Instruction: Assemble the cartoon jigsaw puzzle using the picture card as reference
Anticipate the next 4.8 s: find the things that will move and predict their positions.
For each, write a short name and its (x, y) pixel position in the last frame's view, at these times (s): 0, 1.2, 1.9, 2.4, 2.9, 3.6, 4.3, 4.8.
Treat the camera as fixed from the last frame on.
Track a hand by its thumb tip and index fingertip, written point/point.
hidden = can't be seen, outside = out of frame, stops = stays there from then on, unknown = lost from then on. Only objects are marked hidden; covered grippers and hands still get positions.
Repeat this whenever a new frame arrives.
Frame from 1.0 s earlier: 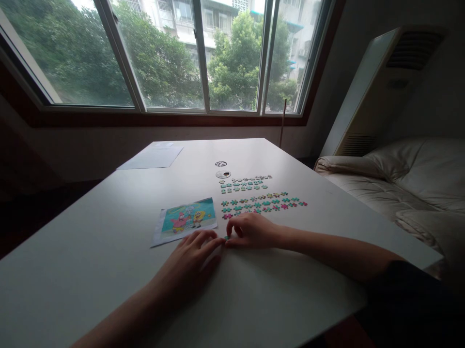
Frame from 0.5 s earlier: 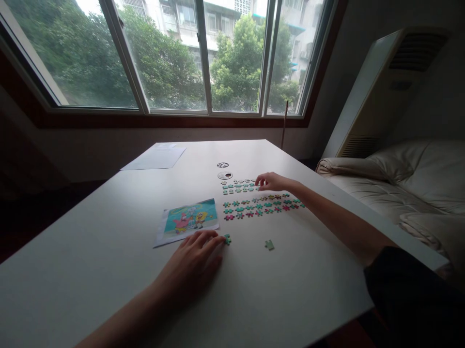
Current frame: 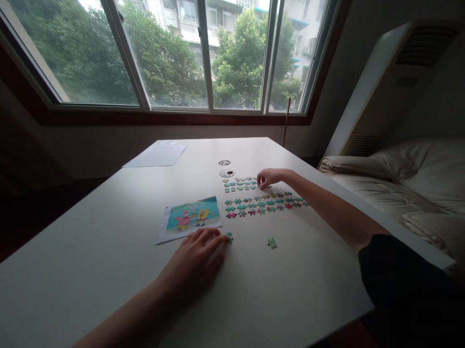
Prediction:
green edge puzzle piece: (261, 187) (241, 234) (239, 235) (237, 235) stops
right hand: (261, 191)/(259, 186) (242, 233)/(237, 231) (239, 234)/(237, 234) (238, 235)/(235, 234) (237, 234)/(235, 236) (242, 235)/(239, 233) stops

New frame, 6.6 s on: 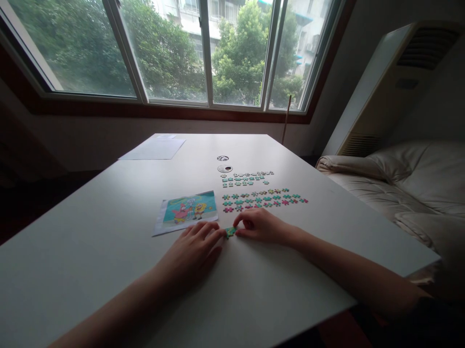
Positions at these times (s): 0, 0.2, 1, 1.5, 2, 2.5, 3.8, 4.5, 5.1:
green edge puzzle piece: (244, 184) (244, 184) (244, 184) (244, 184) (244, 183) (238, 193) (252, 224) (252, 224) (241, 227)
right hand: (238, 234)/(236, 229) (242, 230)/(239, 228) (243, 222)/(242, 222) (246, 186)/(243, 181) (246, 188)/(244, 184) (241, 196)/(239, 194) (261, 223)/(259, 223) (253, 224)/(254, 220) (241, 237)/(242, 226)

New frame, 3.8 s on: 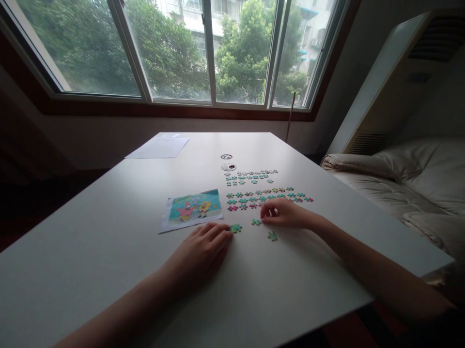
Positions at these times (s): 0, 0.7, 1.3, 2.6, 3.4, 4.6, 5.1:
green edge puzzle piece: (256, 222) (256, 222) (245, 225) (242, 226) (241, 228) stops
left hand: (224, 247)/(234, 239) (225, 245)/(235, 238) (224, 246)/(234, 240) (225, 246)/(235, 239) (225, 246)/(235, 239) (232, 257)/(242, 244) (231, 257)/(242, 245)
right hand: (265, 221)/(263, 221) (257, 222)/(258, 218) (246, 235)/(246, 224) (244, 226)/(243, 225) (244, 231)/(244, 226) (249, 191)/(245, 188) (243, 187)/(242, 183)

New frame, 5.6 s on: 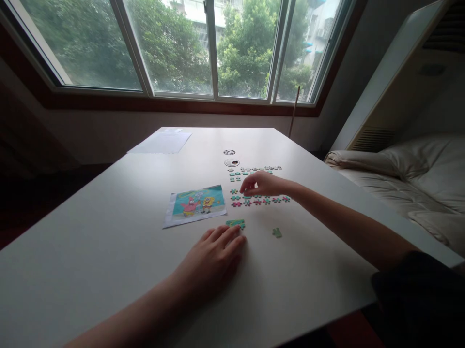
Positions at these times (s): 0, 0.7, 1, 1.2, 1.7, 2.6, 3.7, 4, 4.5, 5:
green edge puzzle piece: (243, 191) (261, 216) (259, 220) (252, 224) (248, 223) (248, 223) (243, 223) stops
right hand: (245, 196)/(242, 195) (263, 216)/(262, 212) (260, 226)/(260, 218) (253, 231)/(253, 222) (248, 228)/(249, 221) (252, 216)/(252, 217) (248, 223)/(246, 222) (248, 223)/(246, 221) (248, 221)/(245, 219) (241, 181)/(239, 179)

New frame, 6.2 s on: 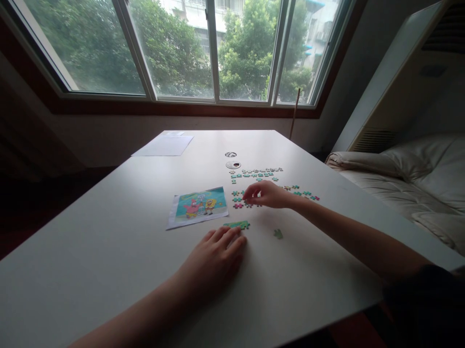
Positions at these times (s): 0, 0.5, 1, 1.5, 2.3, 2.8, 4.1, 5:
green edge puzzle piece: (246, 200) (260, 215) (264, 214) (262, 212) (251, 223) stops
right hand: (247, 202)/(244, 201) (260, 218)/(259, 213) (264, 210)/(262, 210) (264, 219)/(259, 213) (251, 230)/(250, 223) (251, 229)/(253, 222) (252, 229)/(252, 223) (269, 184)/(267, 183)

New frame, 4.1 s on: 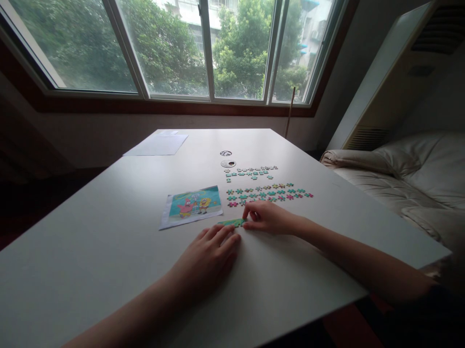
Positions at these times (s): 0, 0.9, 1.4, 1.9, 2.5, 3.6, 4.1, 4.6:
light green puzzle piece: (270, 177) (270, 177) (270, 178) (270, 179) (253, 202) (257, 216) (257, 219) (251, 220)
right hand: (245, 228)/(246, 222) (263, 183)/(261, 182) (268, 181)/(269, 177) (268, 181)/(268, 178) (256, 204)/(251, 204) (258, 218)/(257, 215) (257, 221)/(258, 218) (251, 221)/(250, 218)

